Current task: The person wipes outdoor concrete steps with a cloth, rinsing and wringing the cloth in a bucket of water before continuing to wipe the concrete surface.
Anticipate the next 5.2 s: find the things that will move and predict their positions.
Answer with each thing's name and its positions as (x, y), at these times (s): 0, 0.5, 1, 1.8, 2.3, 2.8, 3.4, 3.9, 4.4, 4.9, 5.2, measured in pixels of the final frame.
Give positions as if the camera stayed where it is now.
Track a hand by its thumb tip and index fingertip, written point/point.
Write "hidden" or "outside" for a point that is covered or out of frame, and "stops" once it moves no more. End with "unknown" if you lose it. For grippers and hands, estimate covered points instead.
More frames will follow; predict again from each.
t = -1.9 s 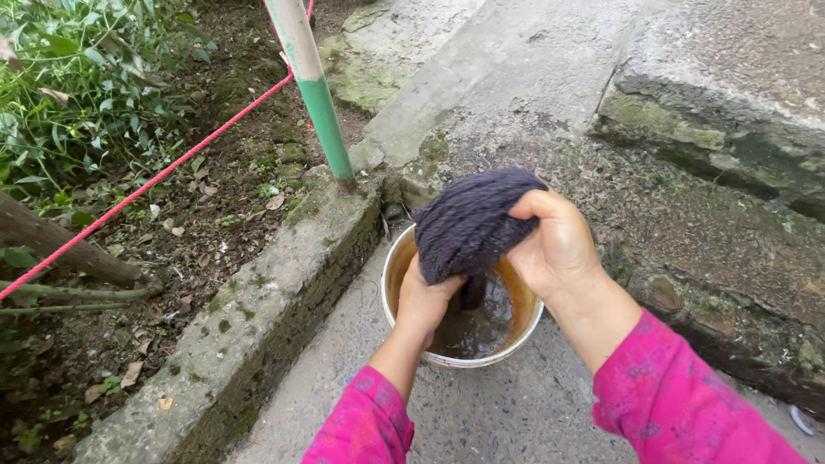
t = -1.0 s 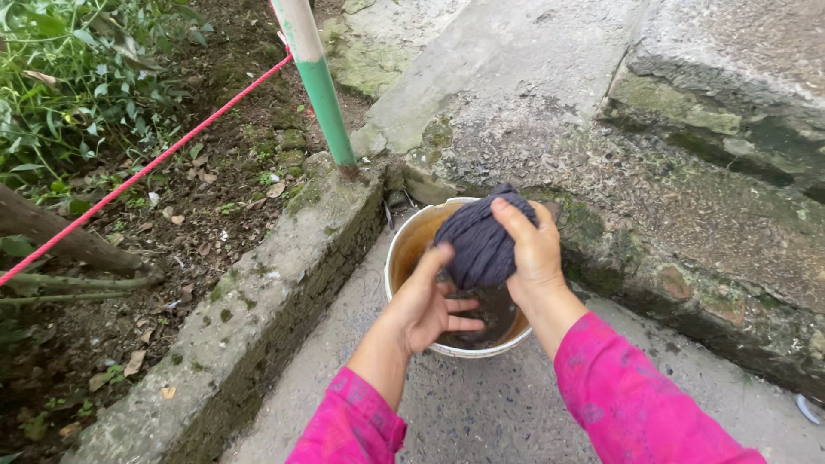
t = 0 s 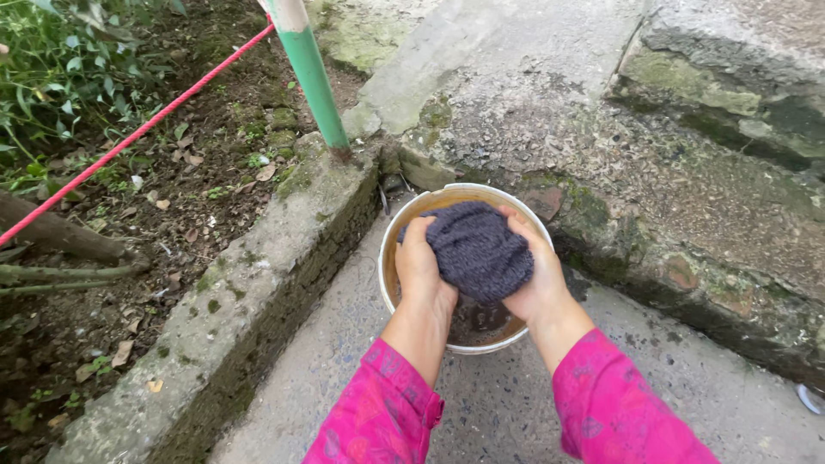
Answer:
dark purple-gray cloth: (477, 250) (495, 242) (492, 269) (472, 262) (481, 247) (491, 254) (488, 255) (488, 259) (458, 261) (464, 257) (472, 253)
left hand: (434, 219)/(442, 212) (470, 231)/(468, 224) (473, 250)/(471, 243) (440, 227)/(430, 222) (441, 220)/(440, 200) (484, 252)/(488, 249) (482, 258)/(496, 242) (489, 266)/(489, 237) (413, 223)/(480, 231) (410, 221)/(473, 222) (429, 227)/(458, 217)
right hand: (516, 222)/(502, 211) (505, 201)/(478, 201) (466, 224)/(460, 239) (484, 221)/(471, 212) (546, 212)/(501, 203) (470, 219)/(465, 231) (470, 208)/(457, 225) (465, 207)/(452, 224) (447, 287)/(437, 254) (455, 253)/(483, 225) (496, 229)/(518, 206)

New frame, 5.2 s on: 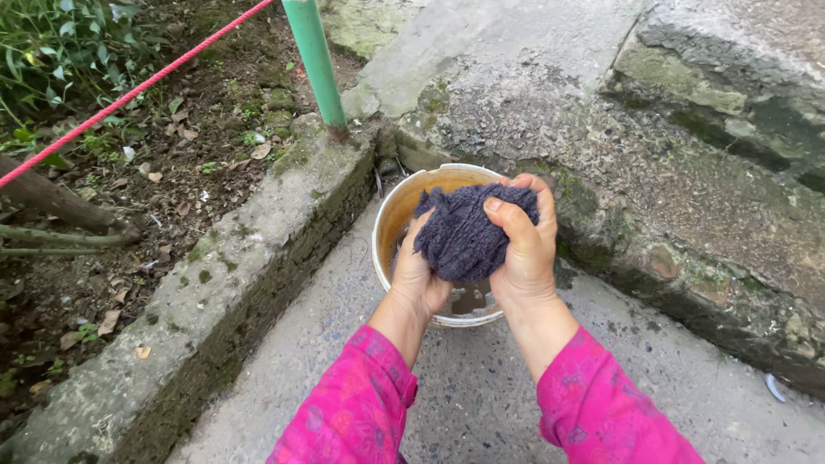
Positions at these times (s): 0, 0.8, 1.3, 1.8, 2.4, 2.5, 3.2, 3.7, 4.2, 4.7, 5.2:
dark purple-gray cloth: (469, 232) (484, 222) (476, 234) (469, 244) (470, 239) (516, 226) (567, 166) (633, 201) outside outside outside
left hand: (428, 205)/(457, 198) (503, 239)/(509, 232) (521, 273)/(520, 265) (520, 281)/(521, 278) (520, 282)/(527, 276) (518, 261)/(529, 251) (550, 206)/(523, 166) (582, 174)/(588, 197) outside outside/(803, 370) (778, 460)/(751, 399)
right hand: (495, 207)/(516, 186) (457, 189)/(446, 201) (444, 210)/(441, 223) (434, 218)/(438, 230) (452, 204)/(450, 214) (499, 178)/(488, 181) (635, 181)/(641, 131) (685, 172)/(657, 155) outside outside outside

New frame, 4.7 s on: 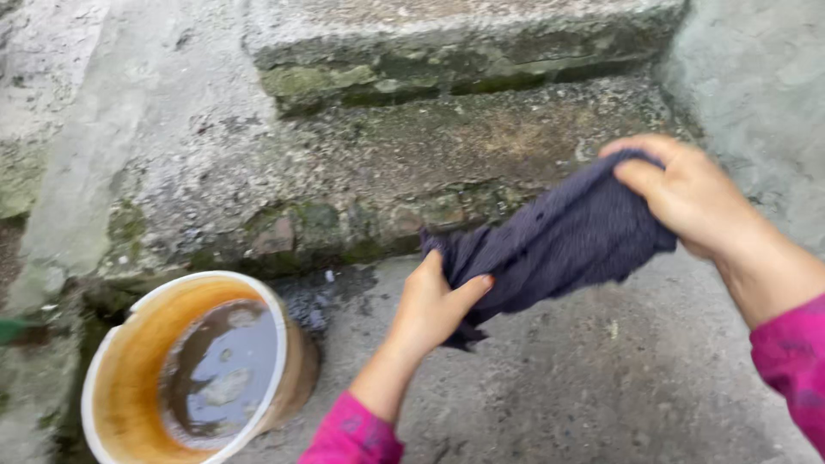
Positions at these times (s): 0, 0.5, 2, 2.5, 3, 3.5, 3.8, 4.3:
dark purple-gray cloth: (557, 242) (580, 315) (408, 315) (496, 323) (622, 320) (551, 376) (684, 326) (537, 358)
left hand: (482, 275)/(456, 258) (532, 301)/(497, 272) (423, 422)/(407, 407) (418, 438)/(406, 423) (489, 394)/(479, 379) (525, 389)/(516, 372) (533, 389)/(524, 371) (571, 374)/(561, 357)
right hand: (622, 168)/(604, 158) (626, 266)/(642, 239) (386, 358)/(386, 327) (520, 357)/(504, 329) (591, 344)/(606, 329) (577, 406)/(557, 378) (675, 358)/(683, 332) (530, 375)/(517, 354)

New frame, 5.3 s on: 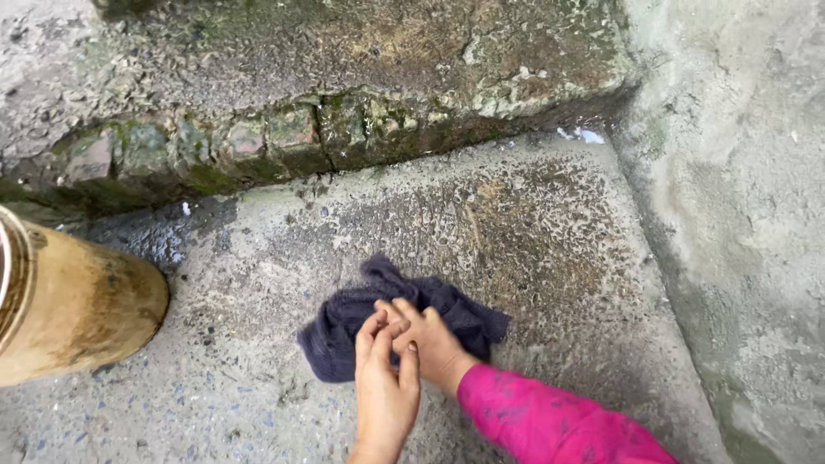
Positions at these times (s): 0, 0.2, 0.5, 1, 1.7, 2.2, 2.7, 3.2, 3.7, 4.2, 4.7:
dark purple-gray cloth: (397, 322) (468, 279) (614, 263) (396, 316) (510, 274) (242, 319) (485, 311) (145, 451) (490, 318) (334, 385) (632, 310)
left hand: (408, 346)/(401, 326) (383, 350)/(377, 330) (366, 357)/(360, 337) (360, 365)/(351, 342) (193, 430)/(185, 407) (191, 426)/(185, 404) (191, 412)/(187, 390) (150, 456)/(146, 428) (234, 433)/(230, 409) (325, 408)/(322, 387) (301, 400)/(298, 377)
right hand: (406, 335)/(390, 310) (490, 286)/(467, 268) (598, 286)/(604, 254) (404, 339)/(379, 312) (496, 294)/(501, 269) (259, 336)/(238, 321) (467, 341)/(476, 314) outside/(138, 455) (495, 349)/(486, 321) (328, 415)/(319, 388) (623, 320)/(633, 308)

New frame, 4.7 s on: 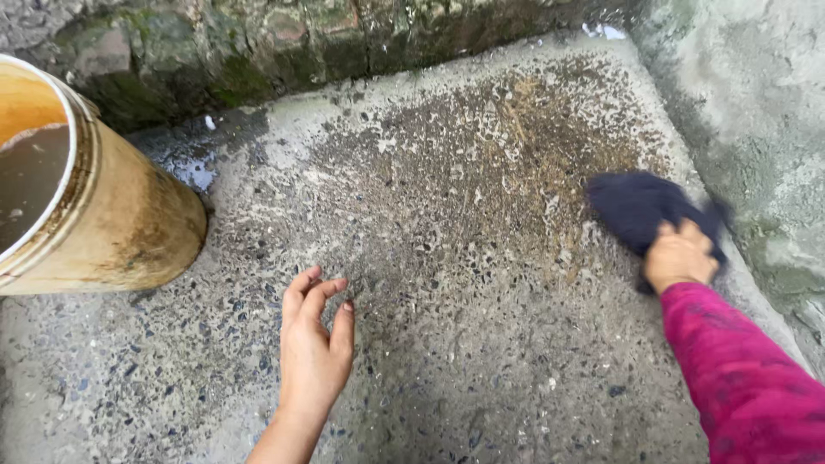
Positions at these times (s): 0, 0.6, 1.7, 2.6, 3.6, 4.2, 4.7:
dark purple-gray cloth: (655, 222) (412, 313) (378, 358) (217, 456) outside (483, 253) (275, 379)
left hand: (345, 309)/(339, 287) (410, 297)/(404, 274) (267, 384)/(258, 359) outside outside outside/(54, 456) (203, 413)/(193, 385)
right hand: (647, 231)/(654, 221) (434, 343)/(414, 313) (400, 382)/(371, 361) outside outside (469, 296)/(473, 263) (292, 418)/(264, 399)

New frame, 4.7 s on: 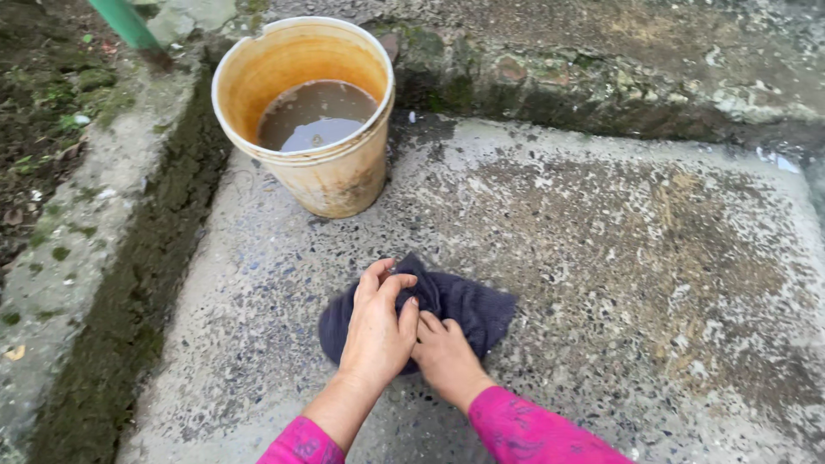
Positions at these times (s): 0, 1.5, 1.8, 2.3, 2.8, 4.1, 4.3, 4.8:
dark purple-gray cloth: (420, 316) (812, 386) (745, 373) (526, 372) (724, 361) (565, 184) (469, 180) (754, 234)
left hand: (411, 303)/(408, 281) (498, 309)/(497, 289) (501, 309)/(500, 288) (494, 308)/(493, 288) (446, 305)/(445, 285) (448, 275)/(447, 261) (453, 275)/(452, 261) (468, 272)/(467, 256)
right hand: (423, 352)/(406, 327) (816, 410)/(816, 387) (704, 386)/(718, 377) (567, 396)/(542, 372) (673, 378)/(696, 366) (538, 196)/(541, 181) (479, 197)/(461, 178) (752, 249)/(756, 251)

